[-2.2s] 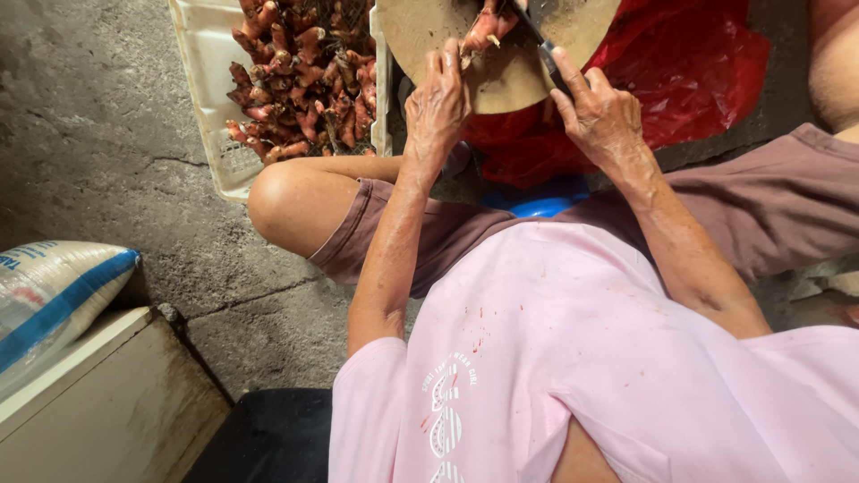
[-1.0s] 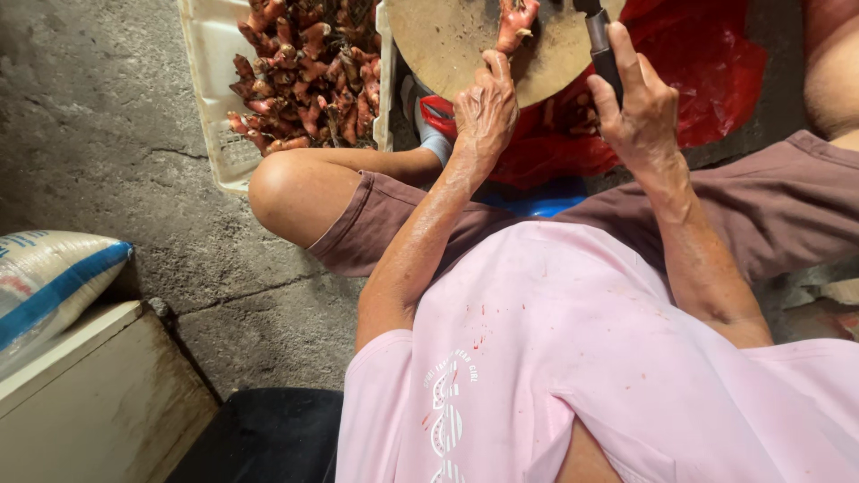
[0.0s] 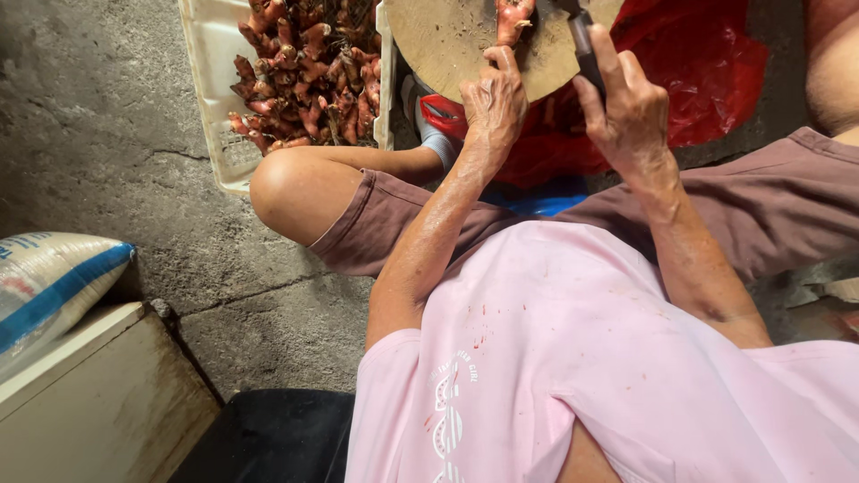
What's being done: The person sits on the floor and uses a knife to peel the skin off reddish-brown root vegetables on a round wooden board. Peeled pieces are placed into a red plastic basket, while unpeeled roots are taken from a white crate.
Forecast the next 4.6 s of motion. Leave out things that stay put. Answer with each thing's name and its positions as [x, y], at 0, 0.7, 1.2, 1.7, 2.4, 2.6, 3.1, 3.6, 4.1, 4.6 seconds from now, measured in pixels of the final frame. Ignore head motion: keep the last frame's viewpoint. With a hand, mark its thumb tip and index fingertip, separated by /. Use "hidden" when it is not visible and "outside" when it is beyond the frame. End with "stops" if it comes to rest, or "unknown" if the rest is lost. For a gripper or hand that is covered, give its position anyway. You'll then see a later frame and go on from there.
black-handled knife: [576, 19] [572, 34] [671, 3] [556, 43] [538, 32] [552, 27] [572, 41] [749, 55] [636, 41] [538, 27]
knobby reddish root: [511, 21] [510, 22] [492, 25] [506, 33] [497, 37] [492, 31] [447, 33] [637, 13] [525, 25] [510, 30]
left hand: [510, 74]/[489, 46] [508, 77]/[489, 51] [481, 71]/[472, 50] [481, 78]/[477, 60] [488, 66]/[492, 50] [473, 68]/[489, 68] [436, 53]/[452, 57] [611, 50]/[615, 16] [504, 67]/[508, 53] [490, 63]/[496, 76]
right hand: [575, 80]/[598, 30] [573, 100]/[591, 50] [675, 31]/outside [579, 103]/[588, 55] [568, 101]/[567, 55] [567, 87]/[583, 39] [598, 117]/[614, 66] [728, 126]/[774, 78] [639, 113]/[672, 74] [558, 93]/[561, 44]

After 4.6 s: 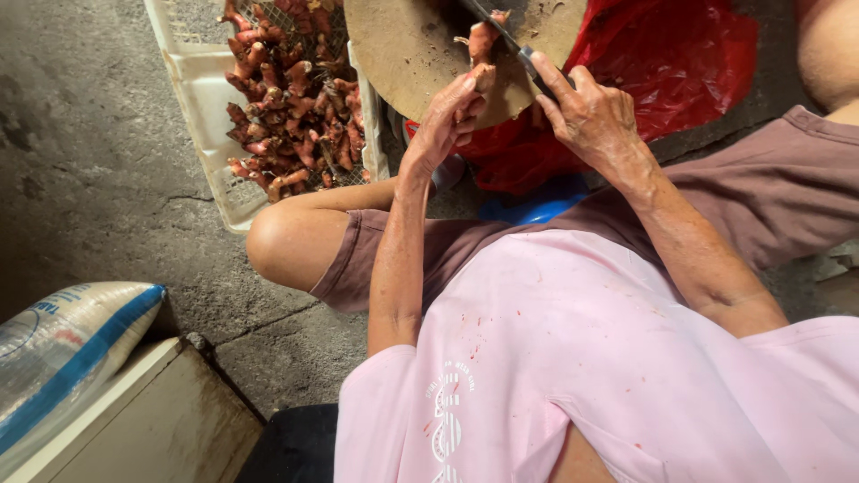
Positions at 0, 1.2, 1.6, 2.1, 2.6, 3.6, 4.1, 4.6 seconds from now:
black-handled knife: [509, 39] [622, 24] [523, 45] [562, 27] [540, 31] outside outside outside
knobby reddish root: [482, 46] [502, 22] [480, 40] [487, 30] [486, 29] [490, 17] stops
left hand: [466, 81]/[475, 91] [487, 58]/[481, 40] [462, 73]/[444, 73] [465, 53]/[453, 61] [467, 58]/[457, 60] [468, 51]/[450, 56] [468, 56]/[450, 60] [468, 49]/[450, 48]
right hand: [539, 99]/[534, 53] [627, 87]/[655, 36] [557, 106]/[563, 55] [571, 73]/[585, 26] [557, 86]/[564, 38] [565, 70]/[575, 18] [562, 70]/[572, 21] [560, 71]/[562, 20]

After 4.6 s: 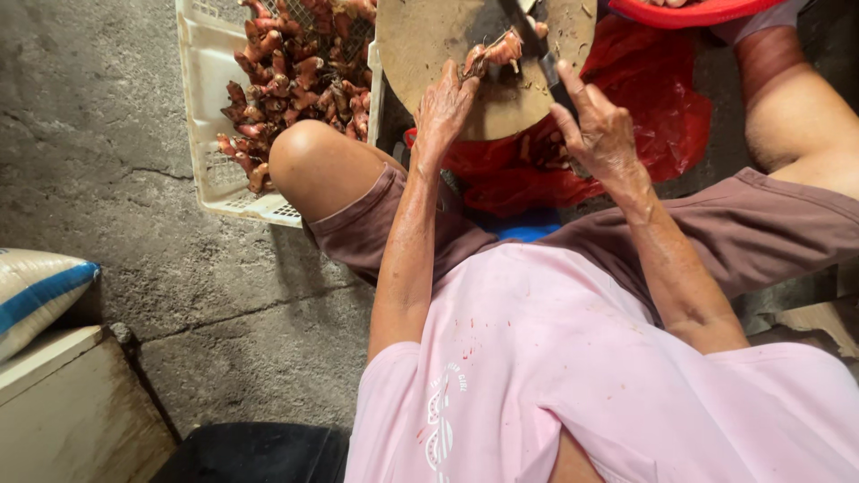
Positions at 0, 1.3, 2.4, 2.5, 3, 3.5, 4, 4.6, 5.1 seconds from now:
black-handled knife: [533, 39] [505, 78] [598, 66] [654, 44] [522, 59] [560, 48] [542, 51] [521, 56] [550, 49]
knobby reddish root: [497, 52] [482, 94] [464, 51] [472, 41] [493, 68] [498, 60] stops
left hand: [474, 77]/[457, 73] [475, 120]/[481, 136] [458, 90]/[455, 86] [468, 76]/[457, 81] [488, 92]/[472, 90] [489, 91]/[474, 90] [488, 88]/[475, 88] [489, 79]/[477, 87] [494, 86]/[480, 90]
right hand: [554, 108]/[564, 63] [536, 137]/[534, 100] [619, 134]/[634, 91] [654, 110]/[681, 68] [551, 129]/[558, 85] [568, 115]/[588, 75] [563, 119]/[575, 74] [548, 123]/[555, 79] [560, 119]/[577, 75]

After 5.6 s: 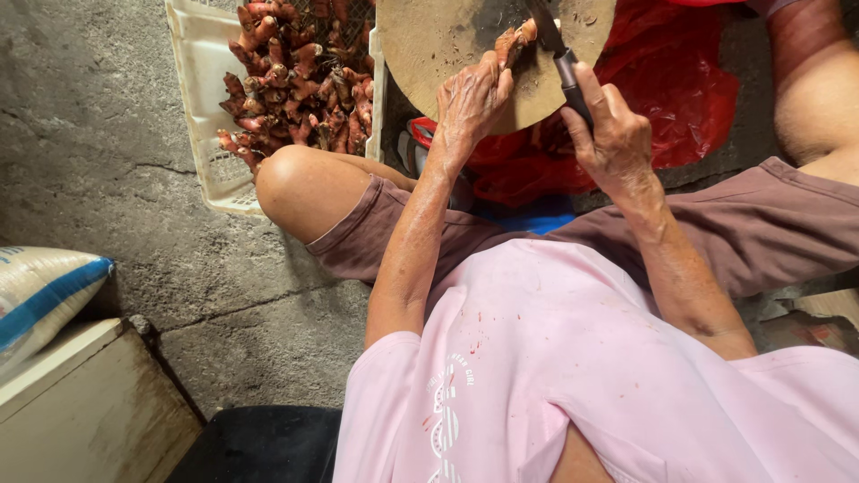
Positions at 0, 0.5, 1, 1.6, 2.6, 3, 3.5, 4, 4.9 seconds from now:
black-handled knife: [552, 36] [647, 15] [531, 59] [527, 75] [549, 56] [620, 50] [559, 44] [548, 38] [533, 32]
knobby reddish root: [513, 42] [485, 44] [490, 75] [499, 64] [543, 122] [523, 28] [517, 44] [523, 41] [526, 34]
left hand: [503, 68]/[491, 70] [484, 72]/[486, 62] [459, 77]/[461, 58] [471, 69]/[472, 47] [511, 134]/[513, 121] [529, 49]/[524, 24] [488, 39]/[477, 28] [511, 55]/[503, 40] [514, 50]/[505, 33]
right hand: [565, 109]/[582, 65] [658, 52]/[671, 4] [562, 121]/[571, 76] [553, 138]/[560, 96] [576, 109]/[581, 62] [629, 112]/[650, 63] [581, 121]/[600, 74] [571, 113]/[586, 66] [567, 110]/[576, 61]

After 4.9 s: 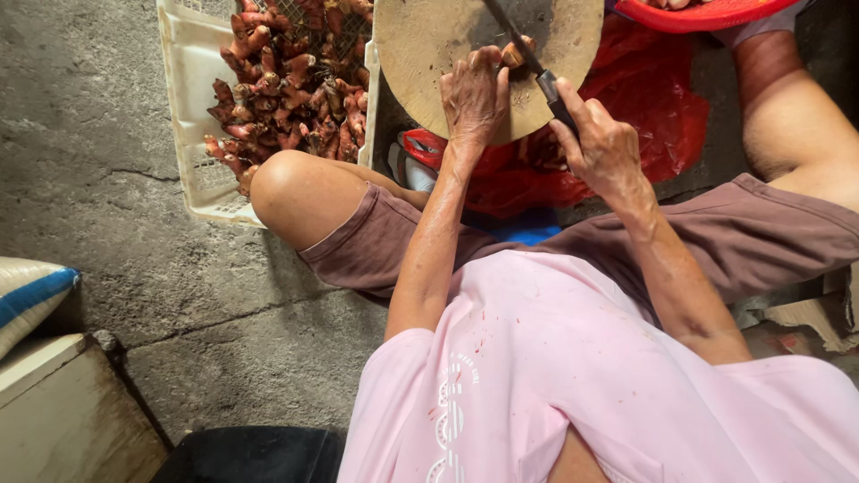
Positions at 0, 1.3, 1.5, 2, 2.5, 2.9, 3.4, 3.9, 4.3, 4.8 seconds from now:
black-handled knife: [523, 51] [524, 98] [632, 65] [621, 26] [657, 48] [638, 58] [574, 48] [545, 67] [532, 71] [536, 57]
branched reddish root: hidden hidden hidden hidden [284, 170] [256, 161] [357, 89] [503, 70] [486, 83] [493, 72]
left hand: [503, 68]/[496, 52] [445, 55]/[448, 56] [361, 97]/[364, 91] [218, 188]/[221, 185] [267, 162]/[239, 158] [269, 153]/[260, 147] [349, 102]/[359, 71] [485, 115]/[487, 68] [467, 116]/[450, 107] [479, 106]/[457, 104]
right hand: [554, 125]/[564, 79] [582, 177]/[583, 137] [642, 127]/[660, 91] [653, 110]/[665, 69] [678, 120]/[692, 77] [655, 122]/[669, 86] [598, 118]/[614, 79] [561, 131]/[577, 87] [550, 132]/[567, 89] [553, 114]/[565, 71]

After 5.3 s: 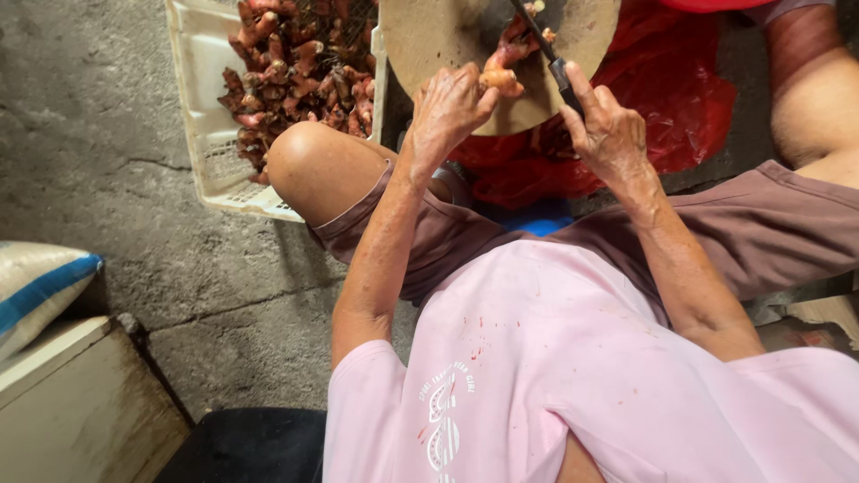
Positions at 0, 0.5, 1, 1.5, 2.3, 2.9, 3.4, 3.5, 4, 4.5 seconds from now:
black-handled knife: [542, 42] [559, 36] [570, 37] [566, 38] [575, 41] [534, 42] [530, 43] [532, 42] [533, 39] [553, 38]
left hand: [491, 90]/[468, 90] [488, 87]/[468, 86] [492, 88]/[469, 85] [487, 86]/[466, 85] [486, 85]/[466, 87] [482, 82]/[466, 80] stops
right hand: [561, 106]/[572, 57] [572, 100]/[588, 54] [579, 95]/[599, 50] [577, 98]/[595, 50] [576, 100]/[584, 57] [562, 106]/[567, 59] [558, 106]/[562, 61] [561, 103]/[567, 57] [568, 102]/[571, 56] [567, 100]/[582, 57]

